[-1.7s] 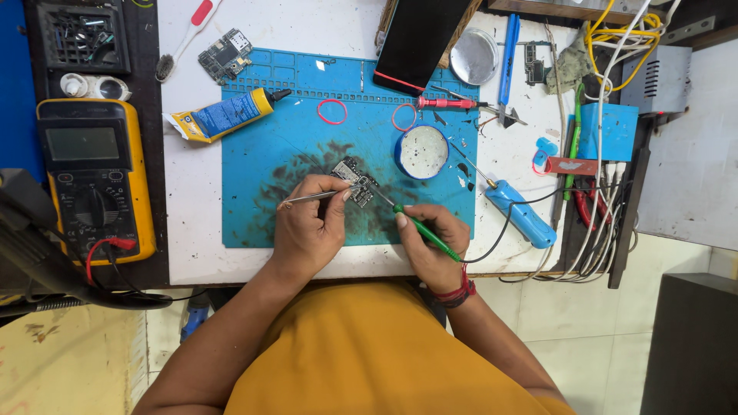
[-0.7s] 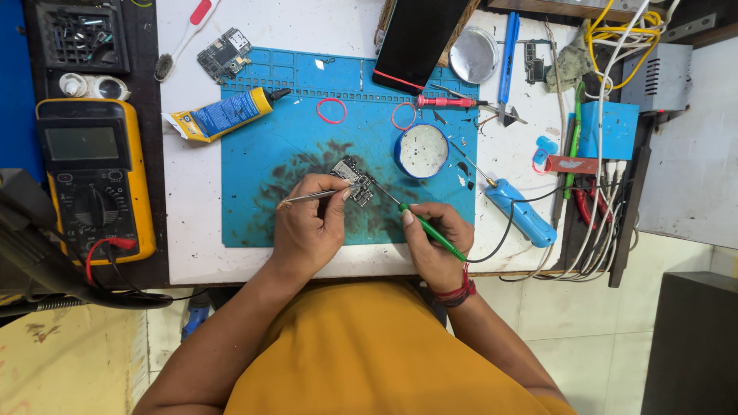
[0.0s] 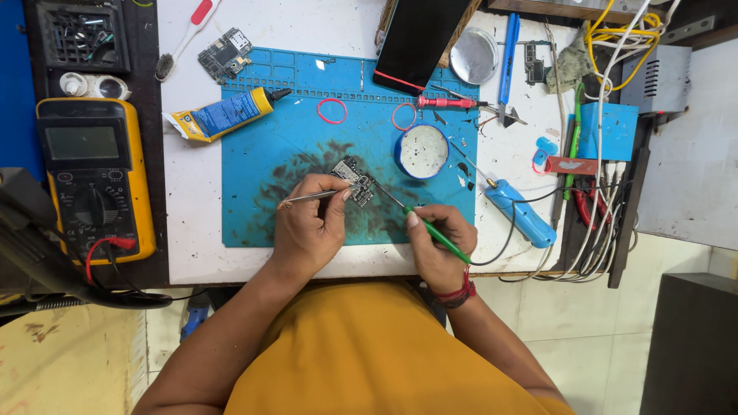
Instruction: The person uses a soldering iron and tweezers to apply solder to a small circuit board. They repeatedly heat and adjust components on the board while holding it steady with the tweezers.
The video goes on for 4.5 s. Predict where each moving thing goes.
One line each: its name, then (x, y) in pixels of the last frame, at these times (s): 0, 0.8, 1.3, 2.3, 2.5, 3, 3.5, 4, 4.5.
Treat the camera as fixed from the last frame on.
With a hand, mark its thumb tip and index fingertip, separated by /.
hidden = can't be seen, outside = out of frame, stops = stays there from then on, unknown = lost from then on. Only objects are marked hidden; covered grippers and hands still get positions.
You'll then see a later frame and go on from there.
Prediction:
metal tweezers: (319, 195) (320, 195) (329, 196) (328, 197) (328, 197) (311, 192) (313, 198) (156, 199) (297, 212)
green soldering iron: (427, 225) (428, 224) (425, 224) (424, 224) (424, 224) (436, 225) (445, 269) (435, 239) (435, 236)
left hand: (346, 189)/(341, 184) (348, 189)/(343, 184) (359, 190)/(354, 183) (356, 191)/(352, 183) (357, 191)/(352, 184) (346, 187)/(339, 180) (348, 194)/(341, 186) (198, 186)/(197, 178) (331, 218)/(325, 207)
right hand: (413, 215)/(417, 211) (414, 214)/(419, 210) (412, 215)/(416, 210) (412, 214)/(416, 211) (412, 215)/(415, 211) (423, 214)/(428, 210) (423, 248)/(427, 245) (425, 233)/(430, 222) (423, 231)/(429, 221)

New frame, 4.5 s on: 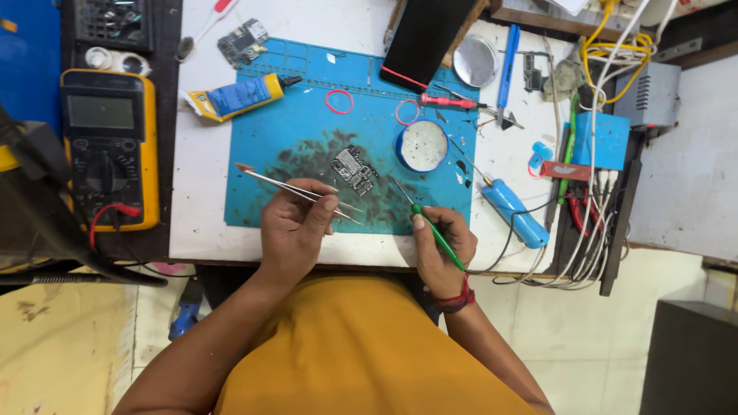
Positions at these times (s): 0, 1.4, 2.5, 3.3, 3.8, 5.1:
metal tweezers: (300, 193) (301, 197) (320, 181) stops
green soldering iron: (430, 226) (421, 223) (418, 214) (421, 214) (419, 215) (418, 221)
left hand: (332, 200)/(327, 191) (343, 191)/(332, 181) (355, 175)/(345, 173) stops
right hand: (420, 221)/(426, 211) (412, 219)/(418, 211) (404, 205)/(411, 203) (407, 204)/(414, 202) (406, 205)/(414, 203) (405, 210)/(412, 211)

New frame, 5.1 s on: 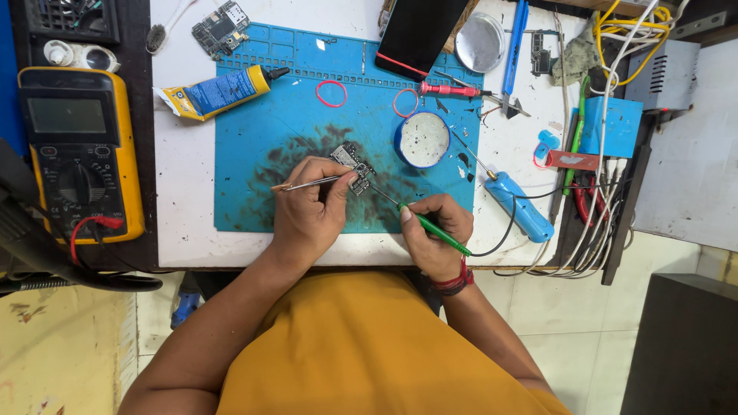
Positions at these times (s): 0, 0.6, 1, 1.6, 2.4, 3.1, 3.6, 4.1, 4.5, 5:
metal tweezers: (315, 182) (315, 184) (315, 183) (290, 176) (303, 181) (311, 184) stops
green soldering iron: (421, 220) (420, 223) (420, 222) (421, 220) (412, 238) (409, 234) stops
left hand: (355, 173)/(343, 172) (353, 175)/(343, 171) (355, 174)/(343, 173) (330, 167)/(324, 162) (344, 177)/(337, 176) stops
right hand: (407, 209)/(415, 210) (404, 212)/(413, 214) (404, 212)/(412, 213) (401, 212)/(398, 198) (403, 230)/(409, 225) (397, 229)/(405, 225) stops

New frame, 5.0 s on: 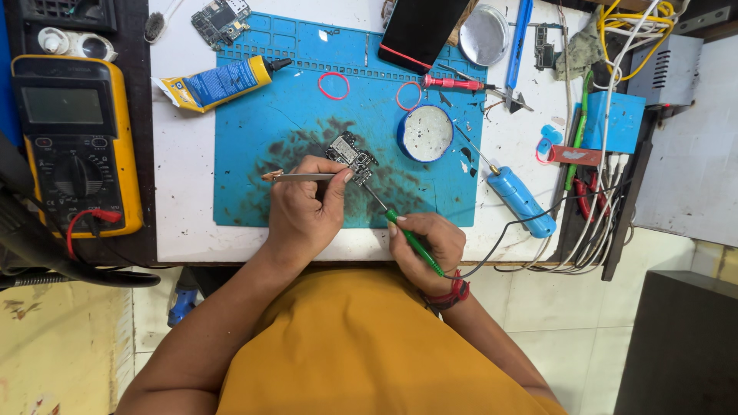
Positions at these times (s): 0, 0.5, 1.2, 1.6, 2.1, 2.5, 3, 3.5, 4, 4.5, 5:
green soldering iron: (405, 231) (407, 229) (407, 227) (423, 216) (419, 212) stops
right hand: (395, 225)/(403, 221) (397, 223)/(405, 221) (397, 223)/(407, 220) (412, 212)/(418, 206) (409, 207)/(415, 200) stops

